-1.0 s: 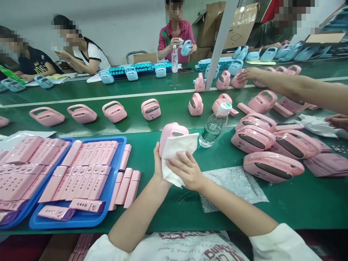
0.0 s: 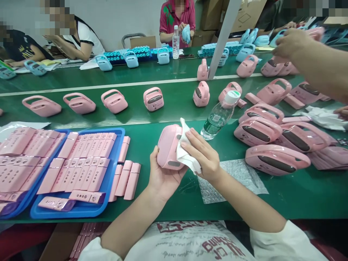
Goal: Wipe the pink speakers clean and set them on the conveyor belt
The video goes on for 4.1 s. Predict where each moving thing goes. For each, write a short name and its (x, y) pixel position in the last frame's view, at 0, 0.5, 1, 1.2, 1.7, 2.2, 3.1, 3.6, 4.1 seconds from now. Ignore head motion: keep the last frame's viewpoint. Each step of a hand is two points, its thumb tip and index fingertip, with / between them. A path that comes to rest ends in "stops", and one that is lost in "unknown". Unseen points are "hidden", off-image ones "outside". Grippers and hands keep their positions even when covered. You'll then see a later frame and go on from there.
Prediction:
white wiping cloth: (186, 149) (208, 147) (181, 159) (206, 147) (197, 136) (190, 155) (164, 98) (155, 78) (163, 107)
pink speaker with handle: (171, 147) (177, 150) (173, 146) (172, 148) (185, 159) (178, 165) (160, 115) (151, 92) (151, 92)
pink speaker with handle: (153, 99) (153, 99) (153, 99) (153, 99) (153, 99) (153, 99) (153, 99) (151, 79) hidden
small pink stick microphone: (132, 181) (132, 181) (132, 181) (132, 181) (132, 181) (132, 181) (127, 124) (136, 98) (147, 92)
left hand: (158, 145)/(175, 141) (159, 145)/(179, 146) (161, 146)/(185, 146) (156, 146)/(178, 144) (187, 175)/(179, 148) (176, 181)/(171, 155) (136, 134)/(132, 126) (143, 111)/(139, 106) unknown
right hand: (185, 160)/(182, 143) (215, 147)/(199, 138) (185, 178)/(171, 165) (215, 149)/(201, 139) (200, 131)/(190, 143) (179, 152)/(183, 158) unknown

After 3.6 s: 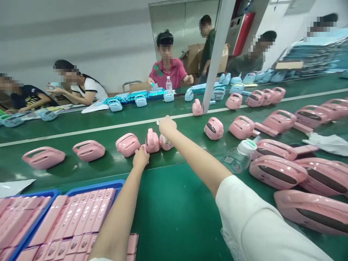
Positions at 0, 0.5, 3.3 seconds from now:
white wiping cloth: (159, 123) (171, 154) (321, 191)
pink speaker with handle: (166, 141) hidden (238, 233)
pink speaker with handle: (128, 145) hidden (302, 231)
pink speaker with handle: (89, 151) (89, 151) (140, 142)
small pink stick microphone: (144, 149) (164, 154) (164, 154)
right hand: (155, 130)/(158, 126) (174, 153)/(175, 150) (299, 166)/(303, 169)

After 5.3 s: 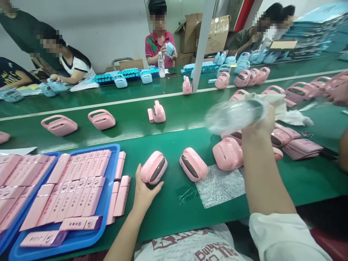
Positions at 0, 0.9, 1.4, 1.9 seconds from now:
white wiping cloth: (272, 107) (195, 131) (177, 150) (167, 166)
pink speaker with handle: (154, 167) (168, 161) (160, 163) (150, 162)
clear water bottle with green label: (237, 116) (205, 126) stops
left hand: (159, 180)/(140, 163) (177, 178)/(157, 155) (175, 177)/(156, 158) (169, 174)/(156, 155)
right hand: (269, 94)/(258, 89) (204, 131)/(198, 139) (169, 176)/(160, 157) (168, 185)/(156, 171)

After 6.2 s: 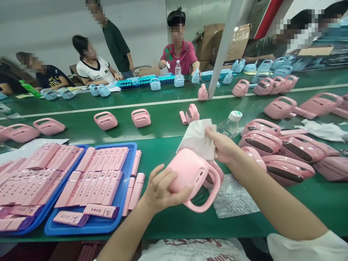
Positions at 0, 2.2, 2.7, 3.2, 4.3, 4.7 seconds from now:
white wiping cloth: (198, 139) hidden hidden (243, 177) (234, 170) (231, 171)
pink speaker with handle: (193, 178) (169, 117) (173, 117) (173, 117) (173, 117) (187, 117)
small pink stick microphone: (136, 162) (136, 162) (136, 152) (165, 131) (171, 114) (176, 116)
left hand: (183, 183)/(188, 187) (167, 123)/(163, 121) (147, 153)/(143, 151) (161, 136)/(163, 134) (173, 123)/(171, 120) (190, 125)/(194, 116)

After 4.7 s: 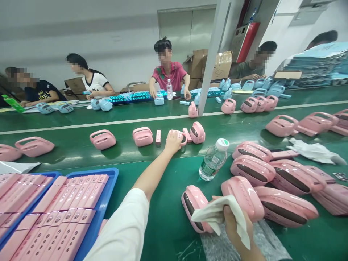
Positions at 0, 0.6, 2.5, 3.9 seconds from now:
white wiping cloth: (224, 215) (251, 192) (276, 132) (152, 229)
pink speaker with handle: (177, 138) (169, 134) (172, 151) (172, 151)
clear water bottle with green label: (213, 160) (213, 160) (226, 150) (191, 185)
left hand: (180, 146)/(184, 136) (173, 137)/(167, 130) (144, 204)/(149, 192) unknown
right hand: (223, 204)/(211, 203) (254, 182)/(251, 194) (263, 131)/(246, 123) outside/(137, 233)

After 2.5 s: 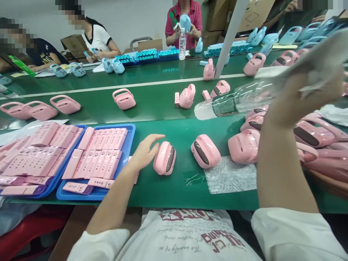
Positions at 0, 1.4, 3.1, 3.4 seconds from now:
white wiping cloth: (310, 69) (172, 146) (202, 150) hidden
clear water bottle with green label: (242, 99) (208, 112) stops
right hand: (294, 69)/(275, 66) (171, 166)/(162, 145) (198, 162)/(191, 135) unknown

